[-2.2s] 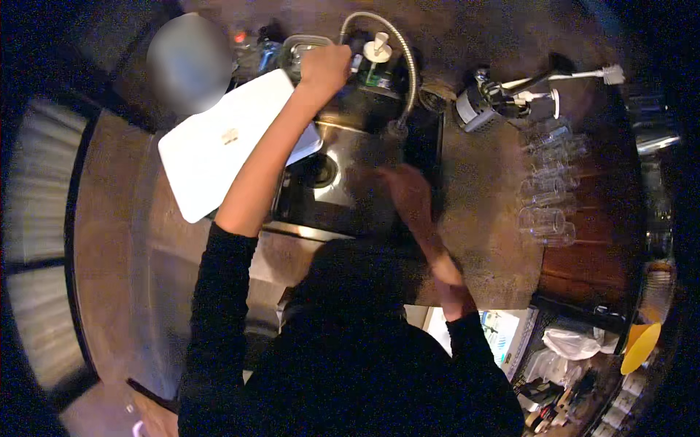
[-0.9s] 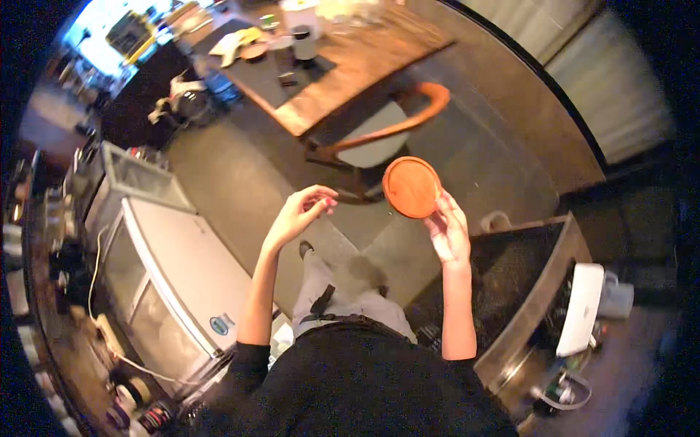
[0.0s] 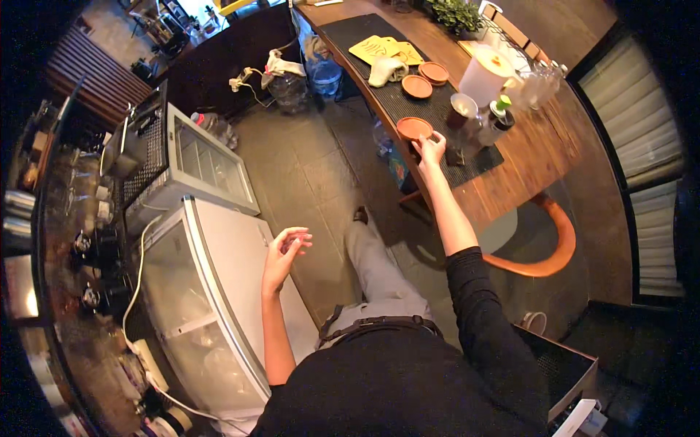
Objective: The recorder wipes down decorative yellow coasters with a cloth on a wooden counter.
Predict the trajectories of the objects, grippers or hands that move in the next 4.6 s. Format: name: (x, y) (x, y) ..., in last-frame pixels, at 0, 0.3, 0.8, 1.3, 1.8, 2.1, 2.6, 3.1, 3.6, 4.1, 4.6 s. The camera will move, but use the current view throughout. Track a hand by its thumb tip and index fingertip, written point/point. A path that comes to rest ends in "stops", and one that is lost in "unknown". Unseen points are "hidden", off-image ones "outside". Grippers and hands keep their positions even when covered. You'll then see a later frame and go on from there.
beige cleaning cloth: (386, 71) (386, 71) (385, 64) (365, 23) (357, 18) outside (445, 29) (468, 62) (414, 19) (459, 56) (436, 29)
left hand: (301, 239)/(307, 231) (293, 163)/(300, 160) (327, 93)/(333, 95) (355, 33)/(361, 37) (366, 18)/(370, 24) (381, 2)/(385, 10) (400, 29)/(410, 31) (379, 33)/(381, 36) stops
right hand: (419, 134)/(433, 131) (429, 133)/(441, 123) (392, 78)/(395, 70) (379, 34)/(375, 34) (374, 44)/(368, 50) (404, 46)/(397, 52) (464, 55)/(460, 56) (466, 76)/(478, 79) (408, 26)/(413, 25) (458, 76)/(468, 77) (438, 48)/(448, 44)

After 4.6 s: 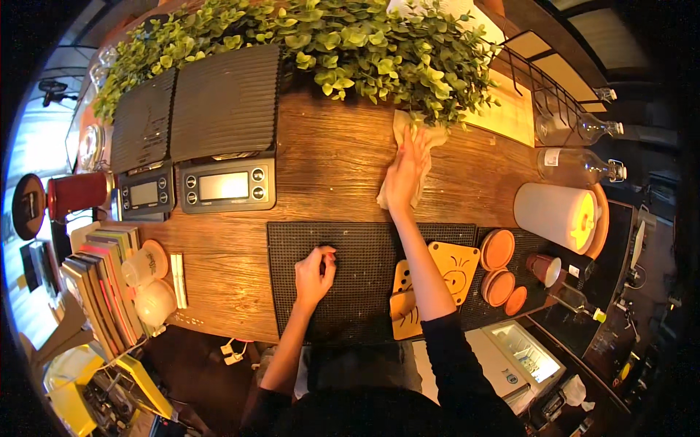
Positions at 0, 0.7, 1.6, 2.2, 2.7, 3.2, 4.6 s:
beige cleaning cloth: (412, 156) (318, 130) (485, 185) (382, 165) (504, 172) (378, 159) (394, 130)
left hand: (328, 254)/(329, 250) (326, 256)/(327, 251) (323, 253)/(325, 250) (317, 251)/(318, 249) (314, 253)/(315, 251) (314, 252)/(312, 249) (329, 251)/(328, 245)
right hand: (402, 151)/(409, 125) (315, 142)/(295, 121) (475, 188)/(485, 161) (381, 172)/(376, 151) (504, 168)/(513, 150) (372, 179)/(361, 153) (390, 154)/(383, 120)

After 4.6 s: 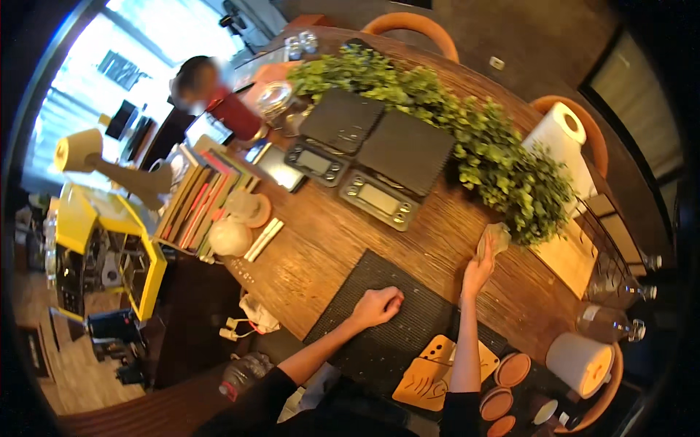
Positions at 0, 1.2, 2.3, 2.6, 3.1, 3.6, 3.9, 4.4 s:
beige cleaning cloth: (492, 243) (291, 323) (299, 304) (329, 278) (363, 225) (339, 203) (336, 202) (313, 227)
white paper-wrapped straws: (264, 239) (264, 239) (264, 239) (264, 239) (264, 239) (271, 241) (268, 242) (238, 259)
left hand: (398, 300)/(400, 296) (245, 294)/(254, 290) (242, 301)/(251, 298) (250, 288)/(249, 283) (273, 245)/(267, 225) (274, 246)/(272, 228) (272, 245)/(272, 228) (240, 274)/(235, 254)
right hand: (480, 258)/(489, 231) (288, 330)/(276, 322) (301, 314)/(282, 309) (344, 290)/(336, 269) (372, 225)/(370, 196) (334, 205)/(335, 178) (332, 200)/(332, 176) (305, 231)/(298, 216)

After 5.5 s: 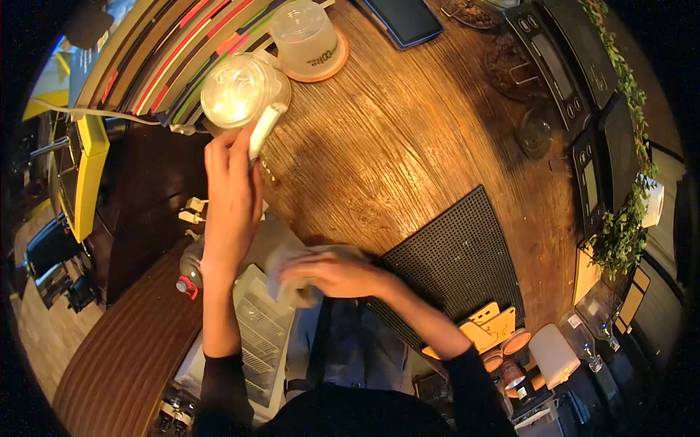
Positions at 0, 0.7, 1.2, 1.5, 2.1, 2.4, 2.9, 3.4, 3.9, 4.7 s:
beige cleaning cloth: (308, 275) (356, 202) (298, 285) (433, 239) (444, 279) (410, 293) (443, 326) (491, 377) outside outside
white paper-wrapped straws: (262, 133) (316, 99) (325, 100) stops
left hand: (254, 165)/(257, 121) (316, 106)/(329, 75) (331, 111)/(334, 80) (330, 146)/(335, 117) (421, 260)/(422, 235) (415, 281)/(419, 256) (440, 316)/(455, 305) (497, 363)/(508, 346) (506, 421)/(501, 415) outside
right hand: (311, 279)/(282, 274) (354, 230)/(331, 201) (307, 302)/(290, 274) (459, 243)/(440, 222) (469, 299)/(461, 272) (425, 310)/(428, 286) (455, 325)/(451, 337) (500, 386)/(492, 394) outside outside

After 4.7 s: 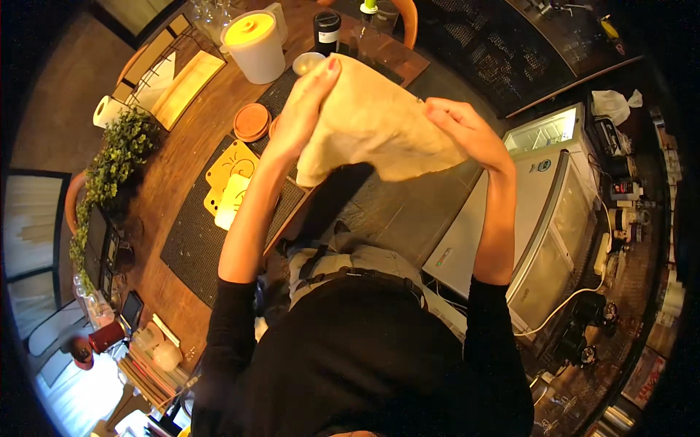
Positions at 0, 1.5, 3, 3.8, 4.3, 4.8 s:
beige cleaning cloth: (372, 127) (396, 148) (454, 141) (336, 176) (310, 191) (302, 174)
yellow square fish-design coaster: (234, 204) (234, 204) (234, 204) (234, 204) (257, 205) (252, 207)
left hand: (332, 64)/(341, 63) (377, 141)/(376, 118) (398, 84)/(419, 89) (307, 191)/(303, 179) (237, 225)/(234, 229) (226, 219)/(230, 221)
right hand: (425, 120)/(419, 124) (462, 109)/(442, 101) (531, 160)/(512, 128) (338, 155)/(304, 157) (325, 165)/(299, 172) (308, 163)/(297, 161)

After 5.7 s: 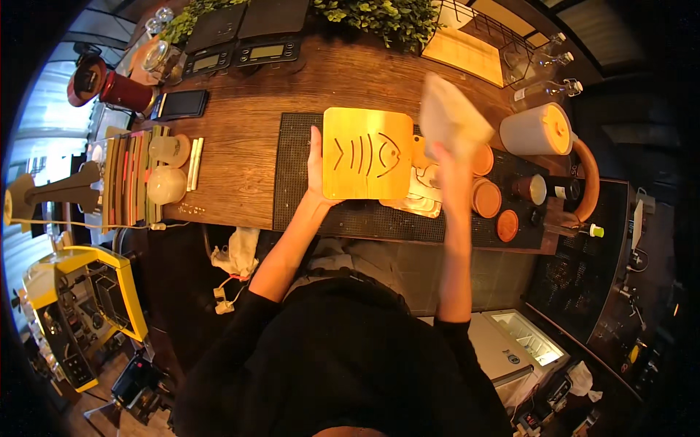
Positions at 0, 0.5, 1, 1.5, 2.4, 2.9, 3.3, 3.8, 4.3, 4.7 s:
beige cleaning cloth: (452, 122) (326, 153) (343, 208) (381, 124) (302, 141) (390, 137) (337, 91) (285, 193) (343, 79) (286, 132)
yellow square fish-design coaster: (366, 154) (335, 141) (302, 128) (311, 140) (295, 97) (298, 101) (310, 103) (297, 102) (310, 116) (313, 114)
right hand: (431, 157)/(429, 149) (336, 176)/(298, 153) (361, 212)/(338, 185) (378, 155)/(379, 128) (321, 176)/(312, 124) (414, 134)/(408, 124) (343, 120)/(340, 89) (311, 198)/(270, 149) (336, 85)/(329, 51) (286, 155)/(245, 121)

